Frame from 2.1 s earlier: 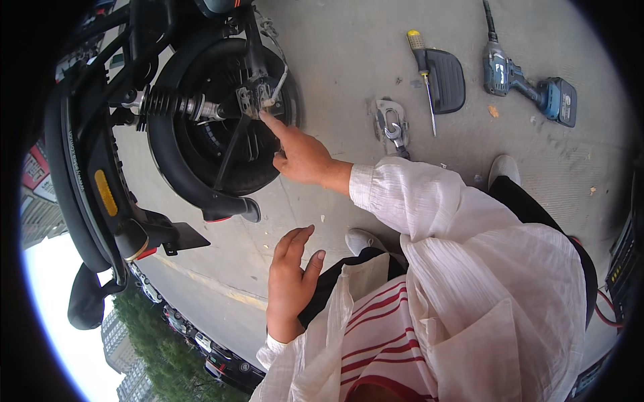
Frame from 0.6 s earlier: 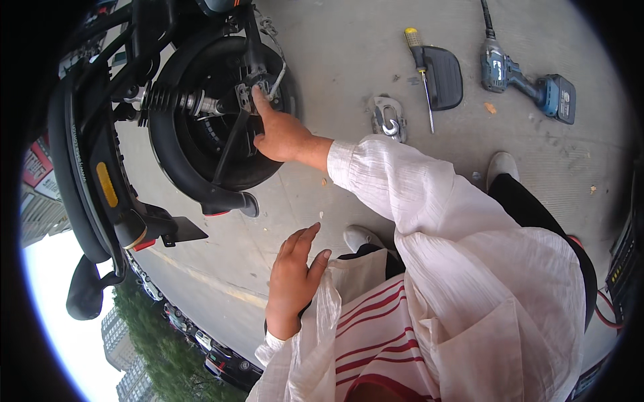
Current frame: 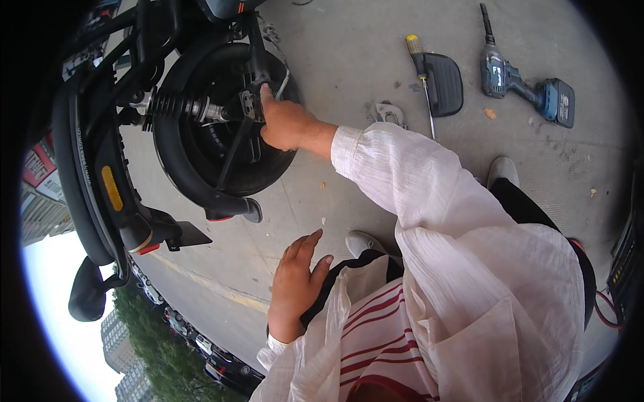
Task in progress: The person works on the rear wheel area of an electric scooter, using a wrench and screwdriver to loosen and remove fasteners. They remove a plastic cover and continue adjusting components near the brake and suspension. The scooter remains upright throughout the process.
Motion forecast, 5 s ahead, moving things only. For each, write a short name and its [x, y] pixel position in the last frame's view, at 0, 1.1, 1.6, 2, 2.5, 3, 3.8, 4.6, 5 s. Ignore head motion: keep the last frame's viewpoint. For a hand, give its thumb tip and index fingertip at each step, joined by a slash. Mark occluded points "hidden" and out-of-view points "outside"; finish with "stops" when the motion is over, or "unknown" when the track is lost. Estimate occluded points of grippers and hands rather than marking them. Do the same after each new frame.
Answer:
right hand: [272, 125]/[273, 87] [275, 109]/[284, 97] [272, 23]/[256, 36] [267, 43]/[258, 65] [278, 38]/[274, 54] [301, 61]/[304, 63] [302, 140]/[294, 100] [351, 138]/[332, 132] [454, 109]/[447, 105]

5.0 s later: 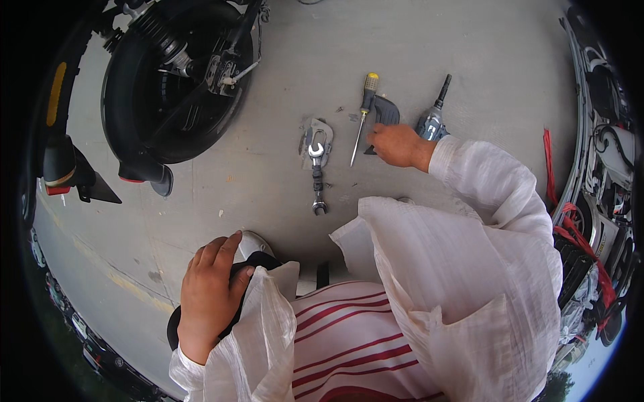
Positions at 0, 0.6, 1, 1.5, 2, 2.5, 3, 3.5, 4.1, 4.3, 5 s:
yellow and black screwdriver: [363, 114] [363, 114] [363, 114] [343, 124] [343, 179] [341, 180] [341, 180] [341, 180] [353, 189] [357, 166] [231, 201]
open-end wrench with black grip: [318, 179] [318, 179] [318, 179] [318, 179] [318, 179] [318, 179] [318, 179] [294, 206] [282, 198] [296, 199] [243, 217]
black plastic cover: [383, 119] [384, 121] [370, 198] stops
gray slotted metal plate: [318, 141] [318, 141] [318, 141] [318, 141] [318, 141] [312, 156] [315, 177] stops
left hand: [248, 272]/[236, 236] [250, 269]/[237, 232] [251, 268]/[241, 233] [249, 273]/[237, 238] [248, 268]/[240, 232] [249, 264]/[238, 231] [272, 245]/[267, 227] [294, 198]/[285, 200] [268, 178]/[274, 185] [303, 161]/[307, 182] [253, 222]/[242, 221]
right hand: [379, 146]/[374, 140] [373, 112]/[381, 93] [359, 138]/[363, 121] [341, 130]/[338, 127] [344, 181]/[341, 176] [315, 169]/[303, 145] [396, 114]/[397, 96] [432, 153]/[434, 127] [383, 180]/[378, 173] [389, 176]/[386, 175] [437, 159]/[447, 141]

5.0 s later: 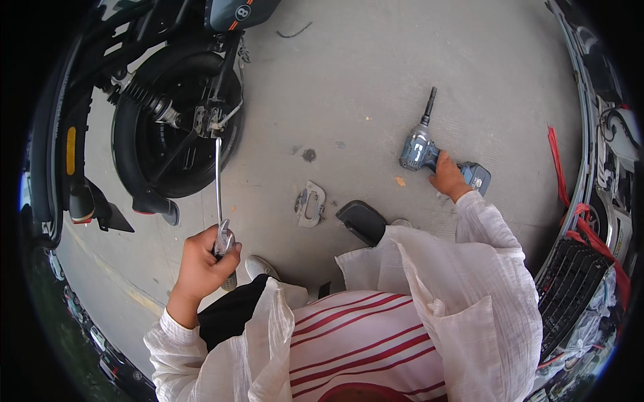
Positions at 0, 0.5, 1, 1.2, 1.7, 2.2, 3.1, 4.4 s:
yellow and black screwdriver: [222, 231] [167, 360] [154, 367] [156, 388] [170, 359] [233, 349] [108, 384] hidden
open-end wrench with black grip: [224, 246] [151, 367] [117, 366] [120, 375] [157, 360] [221, 351] [99, 388] hidden
blue cordless impact driver: [436, 159] [424, 150] [273, 227] [228, 235] [202, 227] stops
left hand: [239, 250]/[230, 249] [170, 347]/[170, 346] [148, 369]/[152, 358] [145, 382]/[152, 376] [168, 353]/[175, 354] [232, 340]/[236, 341] [98, 376]/[102, 378] unknown
right hand: [433, 176]/[442, 156] [422, 163]/[431, 141] [288, 232]/[277, 214] [245, 239]/[234, 223] [211, 237]/[203, 219] [121, 320]/[113, 312] unknown

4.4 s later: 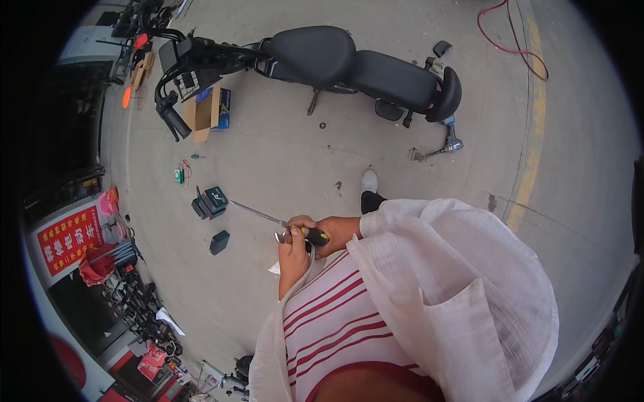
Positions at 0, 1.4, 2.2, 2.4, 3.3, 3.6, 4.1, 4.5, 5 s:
yellow and black screwdriver: [287, 225] [388, 163] [390, 153] [385, 156] [374, 142] [377, 140] stops
open-end wrench with black grip: [293, 240] [345, 146] [366, 146] stops
left hand: [293, 225]/[310, 226] [348, 147]/[346, 147] [355, 141]/[353, 139] [354, 152]/[352, 147] [382, 117]/[385, 116] [384, 113]/[387, 113] [384, 111]/[387, 111] [384, 111]/[387, 111] [379, 130]/[375, 131]
right hand: [319, 258]/[316, 246] [381, 171]/[386, 174] [374, 147]/[377, 148] [381, 169]/[388, 169] [366, 154]/[369, 152] [370, 149]/[371, 149] [370, 147]/[370, 147] [366, 149]/[369, 150] [369, 152]/[369, 154]

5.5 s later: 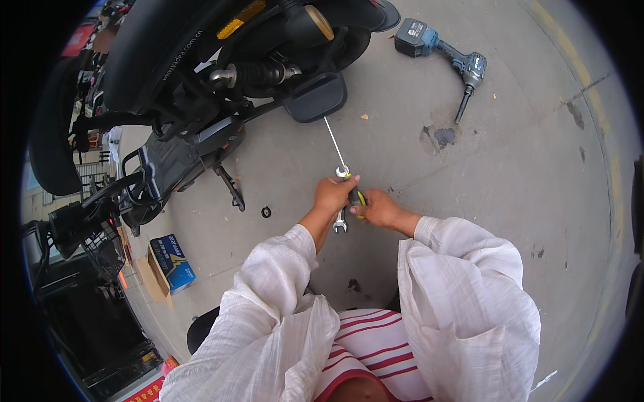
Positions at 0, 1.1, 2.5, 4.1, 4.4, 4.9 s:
left hand: [357, 176]/[352, 186] [235, 256]/[232, 236] unknown
right hand: [350, 210]/[357, 206] [356, 213]/[365, 207] [358, 210]/[366, 205] [358, 210]/[370, 201] [357, 210]/[368, 205] [359, 211]/[367, 206]

